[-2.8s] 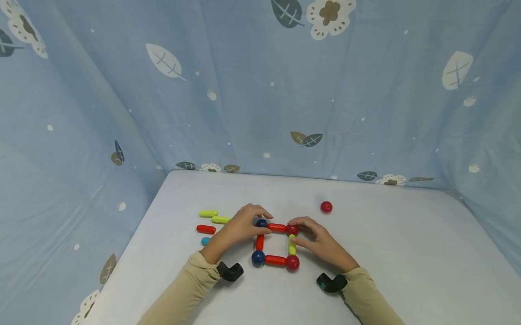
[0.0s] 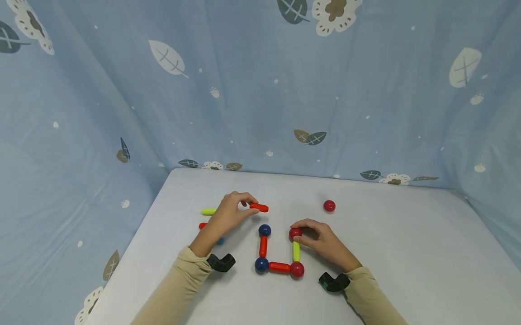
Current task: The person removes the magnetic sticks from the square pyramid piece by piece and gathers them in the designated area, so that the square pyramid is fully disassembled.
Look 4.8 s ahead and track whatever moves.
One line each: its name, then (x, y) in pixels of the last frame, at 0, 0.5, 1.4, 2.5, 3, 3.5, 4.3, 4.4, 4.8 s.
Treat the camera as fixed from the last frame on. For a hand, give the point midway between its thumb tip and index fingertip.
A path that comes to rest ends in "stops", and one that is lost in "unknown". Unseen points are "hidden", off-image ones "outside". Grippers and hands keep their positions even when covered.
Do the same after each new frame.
red magnetic stick: (259, 208) (243, 208) stops
red magnetic stick: (263, 246) (263, 246) (263, 246) (263, 246) (267, 235) (282, 240) stops
red magnetic stick: (279, 267) (279, 267) (279, 267) (279, 267) (261, 260) stops
yellow-green magnetic stick: (296, 251) (296, 251) (296, 251) (296, 251) (285, 263) (280, 275) (281, 274) (281, 275) (277, 274)
blue magnetic ball: (265, 230) (265, 230) (265, 230) (265, 230) (278, 227) (297, 240) stops
blue magnetic ball: (261, 265) (261, 265) (261, 265) (261, 265) (253, 248) (267, 238) stops
red magnetic ball: (297, 270) (297, 270) (297, 270) (297, 270) (271, 276) (262, 276) (263, 276) (263, 276) (259, 274)
red magnetic ball: (295, 234) (295, 234) (295, 234) (296, 234) (296, 251) (298, 273) (299, 273) (299, 273) (295, 273)
left hand: (257, 210) (241, 210) (236, 212) (259, 250) (263, 244) (278, 244) stops

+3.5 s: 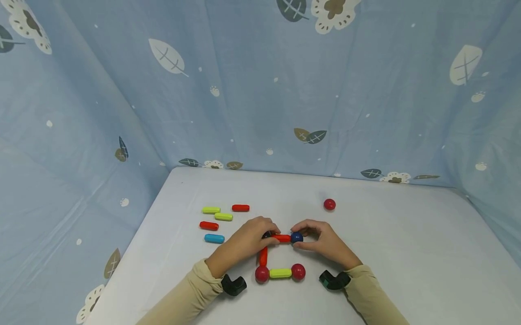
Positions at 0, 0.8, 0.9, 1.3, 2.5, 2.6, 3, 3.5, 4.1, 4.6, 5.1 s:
red magnetic stick: (282, 238) (282, 238) (282, 239) (278, 239) (279, 239) (279, 239) (279, 239) (277, 232) (273, 230) (276, 241) (275, 241)
red magnetic stick: (264, 256) (264, 256) (264, 256) (260, 256) (261, 255) (261, 255) (261, 255) (265, 255) (275, 256) (283, 261) (282, 260)
yellow-green magnetic stick: (280, 274) (281, 273) (281, 273) (277, 272) (277, 272) (277, 272) (277, 272) (280, 274) (284, 281) (291, 288) (290, 287)
blue magnetic ball: (297, 238) (297, 238) (297, 239) (299, 235) (346, 210) stops
blue magnetic ball: (267, 237) (268, 237) (268, 238) (265, 236) (265, 236) (265, 236) (265, 236) (267, 235) (283, 242) (291, 246) (291, 246)
red magnetic ball: (262, 274) (263, 274) (263, 275) (259, 273) (258, 273) (258, 273) (258, 273) (262, 272) (267, 273) (273, 279) (273, 277)
red magnetic ball: (298, 272) (299, 271) (299, 271) (295, 271) (295, 271) (295, 271) (294, 271) (298, 274) (302, 289) (309, 298) (309, 297)
right hand: (291, 241) (291, 243) (292, 242) (293, 238) (346, 209) (345, 208) (346, 209) (348, 207) (312, 220) (288, 248) (288, 248)

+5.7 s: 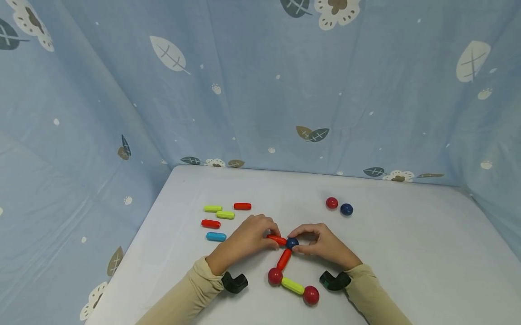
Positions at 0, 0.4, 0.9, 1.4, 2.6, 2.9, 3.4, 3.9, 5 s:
red magnetic stick: (277, 240) (277, 240) (274, 239) (254, 216) stops
red magnetic stick: (284, 259) (284, 259) (284, 259) (284, 259) (285, 252) (284, 250) (280, 246) stops
yellow-green magnetic stick: (292, 285) (292, 285) (292, 285) (292, 285) (291, 278) (288, 276) (275, 272) (274, 272) (270, 273)
blue magnetic ball: (292, 244) (293, 244) (293, 244) (294, 243) (294, 238) (294, 238) (293, 238) (293, 240) (332, 216)
red magnetic ball: (275, 276) (275, 276) (275, 276) (275, 276) (275, 267) (272, 266) (266, 257) (265, 259) hidden
red magnetic ball: (311, 295) (311, 295) (311, 295) (311, 295) (308, 289) (304, 289) (287, 289) (285, 290) (278, 292)
left hand: (278, 246) (279, 245) (274, 242) (254, 220) (283, 247) (282, 256) (280, 253) (278, 256) (275, 258)
right hand: (290, 246) (290, 246) (291, 246) (292, 246) (292, 240) (291, 241) (291, 241) (291, 243) (331, 219)

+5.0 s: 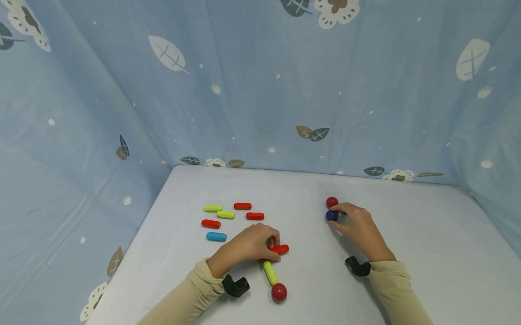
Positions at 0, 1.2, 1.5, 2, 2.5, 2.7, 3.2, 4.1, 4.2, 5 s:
red magnetic stick: (279, 250) (278, 235) (278, 238) (271, 237) (248, 224) (244, 225) stops
yellow-green magnetic stick: (270, 273) (293, 258) (293, 260) (296, 261) (296, 261) (296, 261) (296, 261) (283, 253) stops
red magnetic ball: (279, 292) (296, 278) (292, 280) (296, 281) (296, 281) (296, 281) (296, 281) (272, 254) (271, 254) (269, 264)
left hand: (276, 258) (283, 242) (282, 243) (274, 241) (250, 230) (246, 229) (245, 229) (280, 261) stops
right hand: (332, 219) (294, 236) (289, 243) stops

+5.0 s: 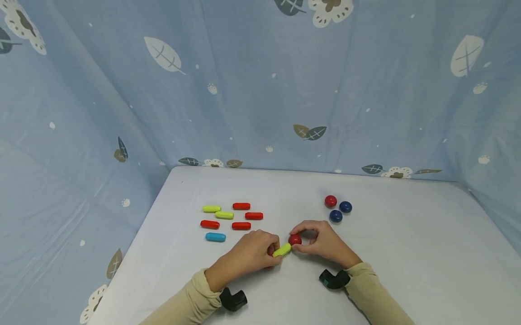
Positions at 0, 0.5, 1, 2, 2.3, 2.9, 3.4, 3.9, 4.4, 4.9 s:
yellow-green magnetic stick: (282, 251) (282, 255) (281, 253) (273, 242) (272, 246) (273, 248) (261, 239) (252, 236) stops
red magnetic ball: (295, 240) (322, 214) (352, 216) (354, 220) stops
red magnetic ball: (268, 263) (266, 269) (267, 268) (284, 249) (286, 247) (289, 247) (290, 247) stops
left hand: (277, 259) (276, 264) (276, 260) (277, 248) (278, 251) (277, 254) (264, 246) (254, 240) (273, 251) (287, 281)
right hand: (291, 244) (321, 216) (349, 217) (331, 218) (294, 244) (286, 251) (287, 250) (287, 249) (287, 249) (291, 246)

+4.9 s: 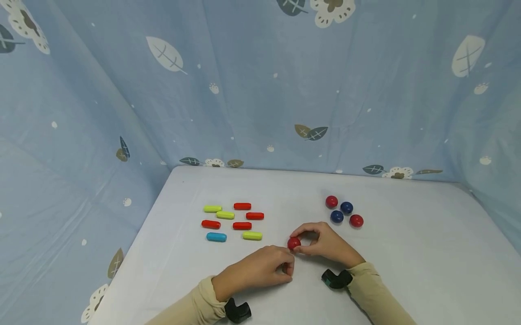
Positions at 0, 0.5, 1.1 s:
red magnetic ball: (294, 244) (358, 205) (366, 214)
right hand: (292, 245) (359, 207) (367, 214)

